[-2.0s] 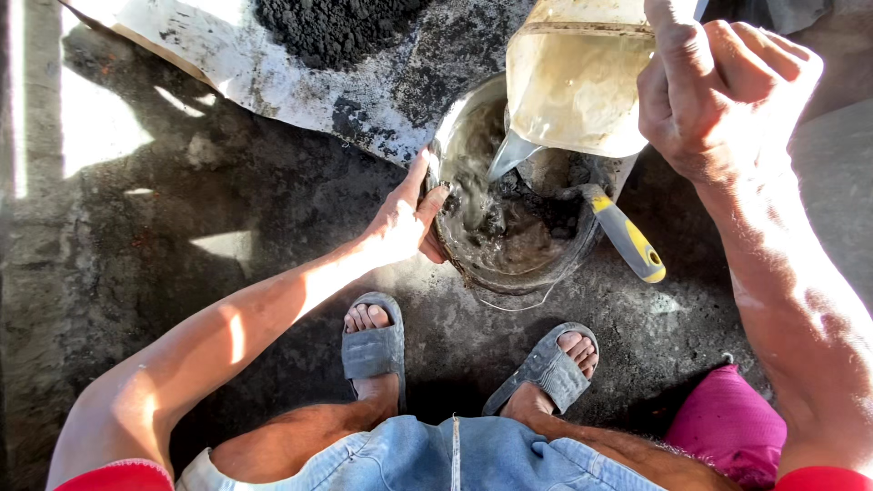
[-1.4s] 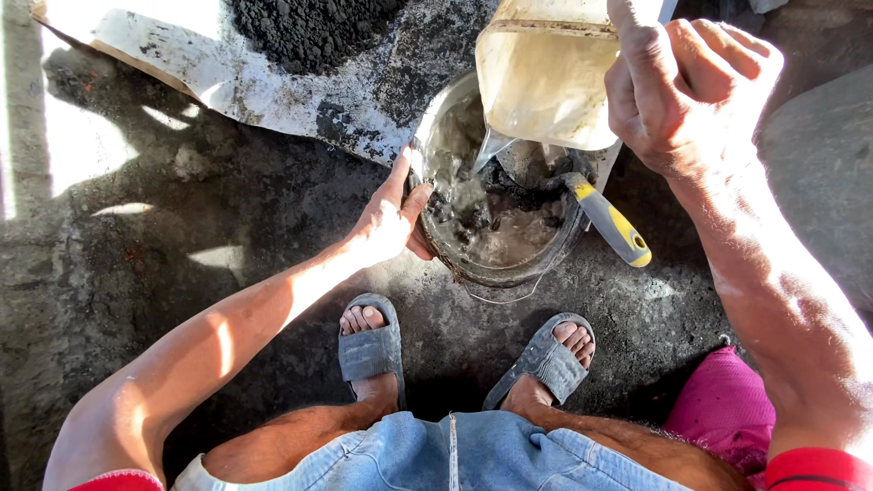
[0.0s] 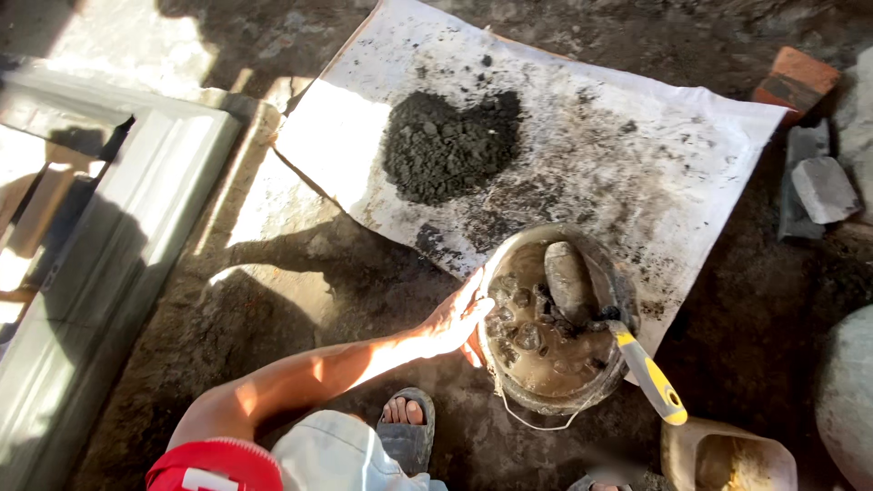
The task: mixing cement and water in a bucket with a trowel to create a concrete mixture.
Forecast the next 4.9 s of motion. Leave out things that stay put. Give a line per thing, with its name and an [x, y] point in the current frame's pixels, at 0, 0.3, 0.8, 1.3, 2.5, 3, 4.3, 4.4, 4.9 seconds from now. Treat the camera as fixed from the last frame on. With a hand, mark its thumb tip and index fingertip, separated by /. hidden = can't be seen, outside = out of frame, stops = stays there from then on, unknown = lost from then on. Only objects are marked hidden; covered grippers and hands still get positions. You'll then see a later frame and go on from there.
round mixing bucket with wire handle: [557, 319] [552, 325] [535, 336] [525, 341] [548, 336] [558, 354] [545, 387] [540, 390] [528, 379]
trowel with yellow and grey handle: [622, 337] [616, 339] [520, 268] [542, 287] [605, 315] [570, 314] [579, 389] [567, 389] [557, 393]
left hand: [489, 302]/[482, 265] [485, 305]/[479, 268] [455, 325]/[464, 301] [469, 336]/[465, 292] [478, 336]/[476, 296] [496, 313]/[503, 280] [492, 372]/[500, 341] [478, 388]/[484, 351] [467, 401]/[466, 363]

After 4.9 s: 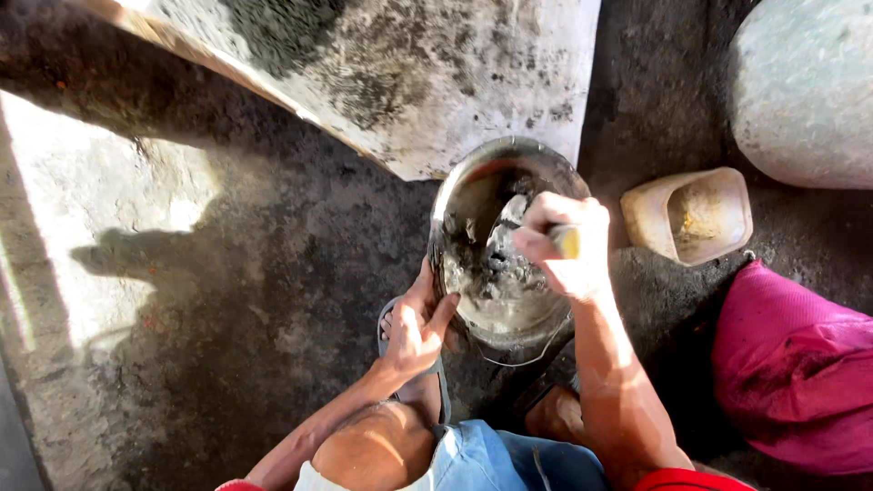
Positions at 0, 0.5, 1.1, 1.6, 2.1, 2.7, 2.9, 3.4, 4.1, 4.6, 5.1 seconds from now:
round mixing bucket with wire handle: [509, 241] [505, 225] [494, 196] [483, 154] [476, 166] [471, 172] [468, 173] [472, 166] [474, 161] [463, 157] [458, 156]
trowel with yellow and grey handle: [552, 240] [520, 199] [535, 198] [541, 199] [528, 200] [528, 200] [528, 200] [528, 200] [528, 200] [520, 157] [453, 142]
cream plastic water jug: [687, 215] [687, 215] [687, 215] [687, 215] [687, 206] [595, 60] [546, 52] [580, 47] [622, 26] stops
left hand: [460, 297]/[437, 260] [439, 215]/[443, 189] [482, 81]/[507, 60] [484, 90]/[475, 30] [415, 179]/[355, 140] [405, 191]/[354, 162] [404, 184]/[353, 145] [406, 178]/[353, 139] [430, 180]/[368, 149] [404, 173]/[374, 123] [384, 167]/[371, 124]
right hand: [515, 238]/[534, 253] [487, 191]/[508, 203] [514, 197]/[538, 208] [570, 221]/[575, 184] [736, 201]/[746, 201] [613, 38]/outside [579, 62]/[494, 27] [625, 4]/outside [554, 207]/[542, 160] [482, 145]/[497, 170] [423, 149]/[438, 170]

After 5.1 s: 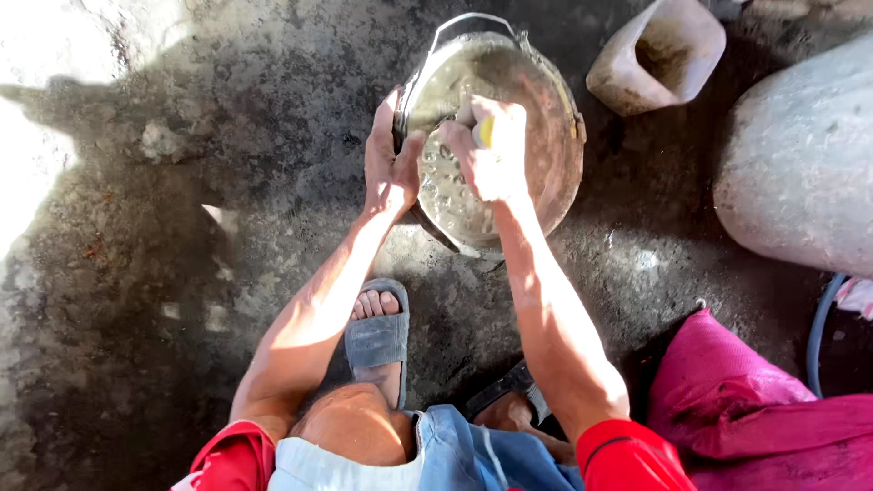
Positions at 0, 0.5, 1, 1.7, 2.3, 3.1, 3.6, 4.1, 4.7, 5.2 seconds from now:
round mixing bucket with wire handle: [491, 143] [498, 149] [496, 140] [501, 145] [494, 153] [500, 170] [490, 156] [499, 153] stops
trowel with yellow and grey handle: [480, 131] [555, 166] [508, 96] [557, 141] [520, 108] [508, 133] [562, 153] [509, 94] [447, 124] [457, 164]
right hand: [457, 128]/[467, 153] [516, 157]/[523, 173] [485, 86]/[484, 110] [511, 136]/[513, 159] [502, 62]/[497, 105] [474, 164]/[486, 183] [541, 165]/[542, 184] [485, 99]/[497, 111] [429, 124]/[443, 132] [435, 196]/[452, 189]

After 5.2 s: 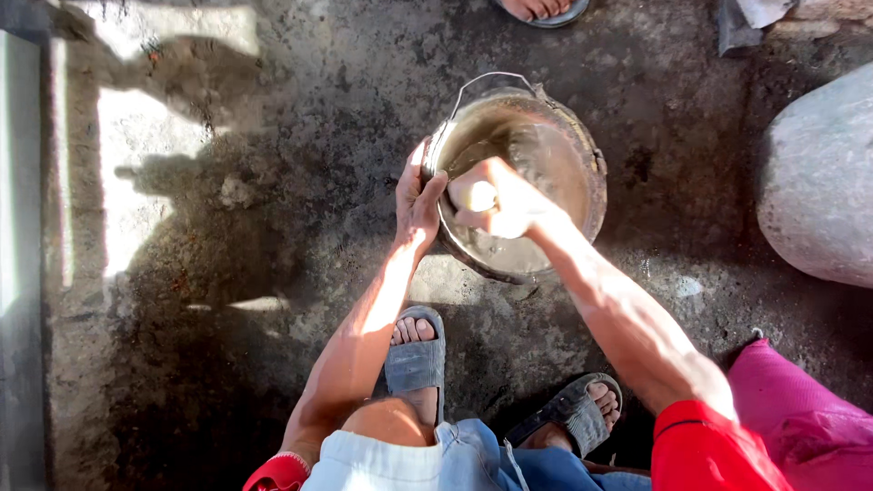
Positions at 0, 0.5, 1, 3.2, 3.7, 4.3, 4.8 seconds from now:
round mixing bucket with wire handle: [516, 184] [512, 172] [515, 168] [512, 172] [495, 167] [500, 167] [509, 159]
trowel with yellow and grey handle: [480, 196] [590, 184] [546, 120] [598, 159] [556, 188] [467, 146] [596, 176]
left hand: [446, 173]/[434, 135] [446, 166]/[433, 131] [445, 168]/[432, 132] [436, 137]/[443, 110] [444, 236]/[406, 194] [434, 232]/[403, 178] [435, 111]/[396, 65]
right hand: [457, 226]/[474, 219] [556, 184]/[576, 196] [545, 101]/[551, 119] [586, 148]/[570, 165] [538, 181]/[551, 197] [444, 164]/[463, 162] [567, 173]/[576, 190]

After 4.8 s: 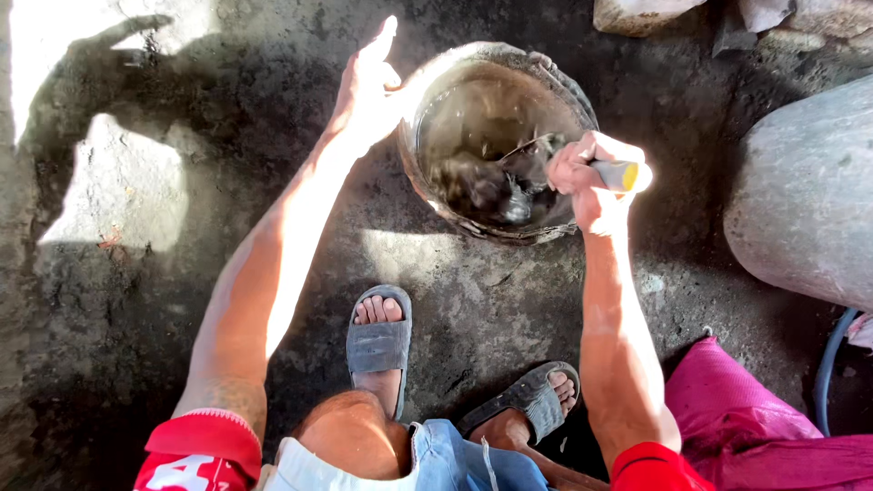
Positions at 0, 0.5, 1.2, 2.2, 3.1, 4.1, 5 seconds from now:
trowel with yellow and grey handle: [593, 172] [573, 191] [467, 89] [530, 184] [457, 122] [488, 160] [433, 210]
left hand: [424, 81]/[384, 22] [503, 216]/[437, 191] [414, 189]/[413, 157] [427, 143]/[380, 104] [413, 146]/[386, 104] [416, 147]/[390, 103] [404, 148]/[393, 108]
right hand: [564, 166]/[571, 185] [542, 180]/[560, 197] [450, 95]/[467, 111] [504, 168]/[521, 186] [434, 132]/[458, 143] [467, 164]/[484, 170] [422, 227]/[452, 220]

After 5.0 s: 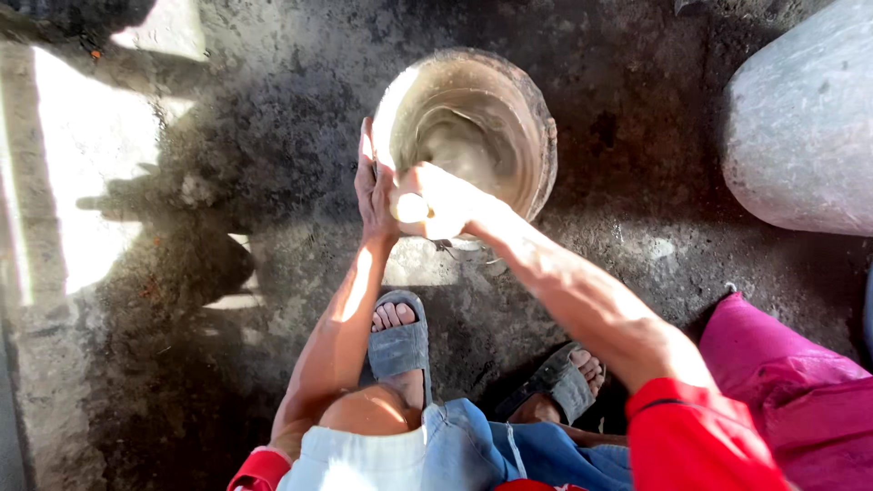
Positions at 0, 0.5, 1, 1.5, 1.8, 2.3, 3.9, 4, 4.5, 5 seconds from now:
trowel with yellow and grey handle: [412, 206] [476, 175] [441, 109] [477, 154] [466, 172] [454, 90] [421, 173] [424, 195] [457, 83] [491, 107]
right hand: [403, 223]/[431, 213] [451, 189]/[474, 185] [444, 90]/[445, 129] [467, 169]/[472, 177] [448, 173]/[452, 181] [431, 81]/[440, 105] [412, 178]/[437, 179] [423, 187]/[453, 189] [431, 86]/[461, 104] [478, 114]/[487, 117]

